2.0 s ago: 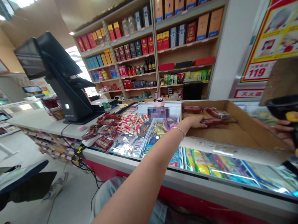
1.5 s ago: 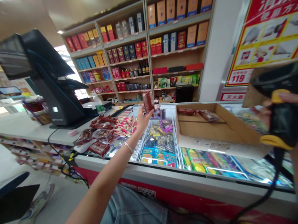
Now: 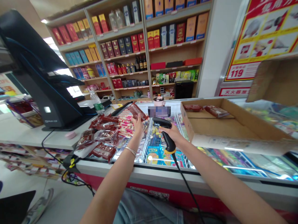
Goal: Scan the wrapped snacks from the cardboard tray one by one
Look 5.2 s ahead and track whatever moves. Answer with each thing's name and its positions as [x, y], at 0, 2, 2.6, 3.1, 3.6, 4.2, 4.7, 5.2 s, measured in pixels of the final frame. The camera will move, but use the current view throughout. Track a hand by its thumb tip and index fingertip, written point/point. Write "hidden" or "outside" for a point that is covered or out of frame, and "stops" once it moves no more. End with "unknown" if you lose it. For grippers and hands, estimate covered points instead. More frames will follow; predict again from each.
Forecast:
black and yellow barcode scanner: [166, 134] [169, 131] [274, 101] [279, 109] [274, 111] [250, 89] [172, 130] [175, 130]
dark red wrapped snack pack: [193, 108] [193, 108] [193, 108] [196, 107] [196, 108] [158, 98] [148, 109] [147, 108]
right hand: [159, 129]/[162, 126] [161, 125]/[164, 124] [260, 95]/[260, 96] [270, 105]/[267, 109] [266, 108]/[263, 111] [240, 85]/[238, 87] [164, 124]/[170, 120] [169, 125]/[174, 122]

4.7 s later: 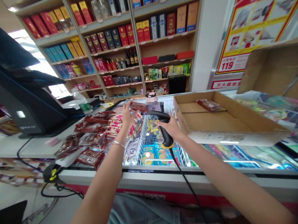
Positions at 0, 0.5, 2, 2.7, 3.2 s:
dark red wrapped snack pack: [139, 107] [137, 106] [130, 108] stops
left hand: [137, 111]/[134, 101] [137, 109]/[129, 97] [128, 108]/[125, 96] [126, 108]/[124, 96] [126, 107]/[125, 97]
right hand: [156, 123]/[162, 117] [162, 122]/[167, 119] [158, 126]/[160, 123] stops

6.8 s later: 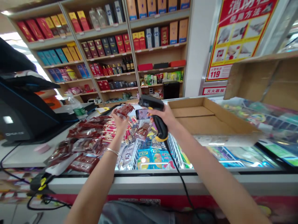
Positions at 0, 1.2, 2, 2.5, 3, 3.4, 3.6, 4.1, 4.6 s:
black and yellow barcode scanner: [156, 116] [158, 127] [161, 122] [160, 125] [159, 128] [159, 128] [159, 129] [158, 130] [156, 131]
dark red wrapped snack pack: hidden [121, 113] [122, 113] [123, 113] [112, 116] [128, 121] stops
small sausage stick with red ends: hidden hidden hidden hidden hidden hidden hidden [110, 122] [114, 113]
right hand: [150, 110]/[153, 107] [150, 124]/[158, 117] [156, 116]/[160, 115] [153, 120]/[158, 117] [151, 124]/[157, 119] [151, 124]/[157, 120] [152, 125]/[157, 120] [151, 126]/[155, 121] [147, 126]/[154, 120]

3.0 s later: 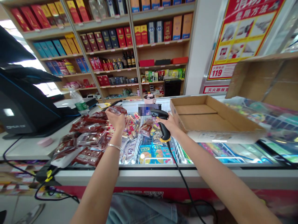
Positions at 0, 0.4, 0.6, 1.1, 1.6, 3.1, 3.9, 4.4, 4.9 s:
black and yellow barcode scanner: [163, 124] [163, 125] [163, 125] [162, 126] [161, 126] [159, 126] [279, 121] [223, 108] [213, 116]
dark red wrapped snack pack: [116, 111] [132, 116] [132, 116] [132, 116] [132, 116] [132, 116] [132, 116] [133, 116] [129, 100]
small sausage stick with red ends: hidden hidden hidden [114, 117] [120, 108] [122, 110] [195, 122] stops
left hand: [121, 114]/[111, 108] [115, 117]/[106, 110] [116, 117]/[115, 112] [120, 116]/[121, 117] [123, 105]/[122, 106] [123, 105]/[123, 117] [174, 105]/[171, 106] [138, 117]/[127, 113] [132, 107]/[128, 95]
right hand: [156, 120]/[161, 116] [156, 120]/[161, 116] [156, 121]/[161, 116] [155, 121]/[159, 117] [152, 122]/[158, 116] [152, 122]/[157, 115] [267, 114]/[270, 114] [217, 103]/[216, 102] [204, 110]/[205, 108]

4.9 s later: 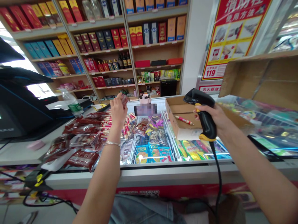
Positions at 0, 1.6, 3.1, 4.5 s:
black and yellow barcode scanner: [204, 113] [206, 111] [190, 117] [156, 117]
dark red wrapped snack pack: [123, 100] [137, 96] [189, 124] [189, 124]
dark red wrapped snack pack: [142, 127] [142, 127] [140, 126] [126, 108]
left hand: [126, 107]/[122, 94] [139, 103]/[124, 83] [147, 121]/[142, 116] [126, 113]/[124, 103]
right hand: [196, 107]/[197, 106] [193, 107]/[206, 94] [179, 111]/[185, 103] [149, 113]/[156, 109]

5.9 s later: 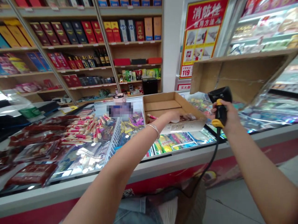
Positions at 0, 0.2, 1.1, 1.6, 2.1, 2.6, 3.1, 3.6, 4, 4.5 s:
black and yellow barcode scanner: [221, 106] [219, 102] [128, 129] [133, 126] [133, 125] [131, 128] [133, 125] stops
small sausage stick with red ends: hidden hidden hidden [96, 121] [86, 113] [94, 114] [101, 115] [103, 116] [104, 117] [98, 116]
left hand: [185, 118]/[185, 113] [171, 112]/[174, 111] [107, 124]/[104, 122] [101, 124]/[103, 121] [90, 115]/[93, 112] [96, 112]/[98, 109] [105, 115]/[105, 111] [104, 117]/[103, 108] [102, 116]/[101, 107] [102, 114]/[101, 111]
right hand: [219, 101]/[218, 103] [216, 98]/[216, 98] [120, 124]/[124, 121] [127, 121]/[130, 120] [127, 122]/[130, 121] [123, 124]/[125, 122] [127, 122]/[129, 121] [126, 123]/[129, 122] [125, 124]/[128, 122] [127, 122]/[129, 121]

